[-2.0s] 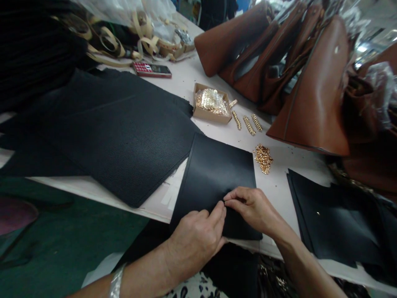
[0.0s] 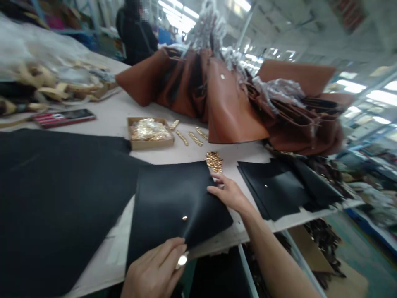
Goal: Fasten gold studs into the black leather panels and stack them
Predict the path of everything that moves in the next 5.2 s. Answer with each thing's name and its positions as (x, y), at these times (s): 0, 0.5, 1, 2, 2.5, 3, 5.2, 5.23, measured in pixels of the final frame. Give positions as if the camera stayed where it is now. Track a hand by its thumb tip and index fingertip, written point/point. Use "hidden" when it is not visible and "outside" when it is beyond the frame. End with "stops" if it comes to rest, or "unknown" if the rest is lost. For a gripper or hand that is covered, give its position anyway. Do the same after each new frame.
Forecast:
black leather panel: (177, 209) (240, 184) (280, 187) stops
black leather panel: (62, 211) (62, 211) (62, 211) (62, 211) (68, 220) (70, 275) (180, 206) (182, 208)
handful of gold studs: (182, 260) (183, 260) (184, 259) outside outside outside (161, 265) (167, 261)
gold stud: (185, 218) (236, 192) (267, 182) stops
right hand: (209, 189)/(209, 176) (274, 186)/(271, 174) unknown

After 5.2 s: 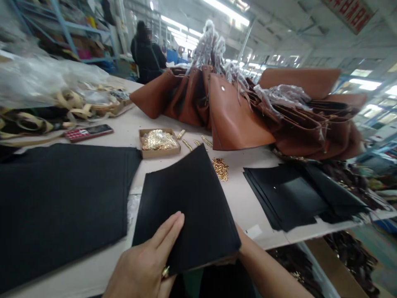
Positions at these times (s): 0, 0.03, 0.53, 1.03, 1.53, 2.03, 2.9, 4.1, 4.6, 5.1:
black leather panel: (185, 213) (187, 215) (187, 218) (187, 221) (184, 217) (180, 220) (175, 218) (216, 220) (226, 206) (235, 192)
handful of gold studs: (166, 272) (171, 268) (179, 273) (185, 276) (189, 271) (190, 275) hidden hidden hidden (174, 266)
gold stud: hidden hidden hidden hidden (210, 191) (184, 231) (177, 232) (221, 233) (244, 215) (268, 195)

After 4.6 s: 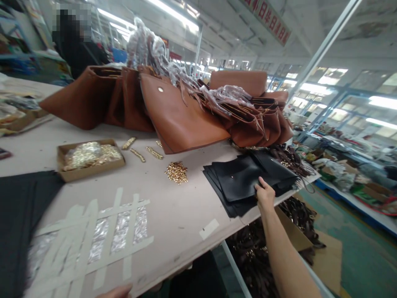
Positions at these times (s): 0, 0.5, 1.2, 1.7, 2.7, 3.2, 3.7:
black leather panel: (215, 201) (240, 184) stops
black leather panel: (19, 228) (19, 228) (19, 228) (19, 228) (19, 228) outside outside
gold stud: (205, 203) (228, 180) stops

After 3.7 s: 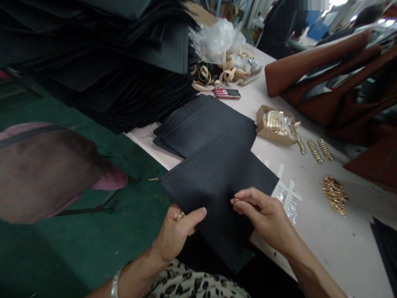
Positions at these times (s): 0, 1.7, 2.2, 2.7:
black leather panel: (220, 192) (279, 209) (276, 209) (274, 209)
handful of gold studs: (179, 216) (274, 256) (270, 258) (266, 259)
left hand: (206, 209)/(202, 217) (263, 233)/(283, 221) unknown
right hand: (237, 203)/(233, 200) (310, 218)/(306, 209) (341, 210)/(328, 204) (337, 210)/(326, 206)

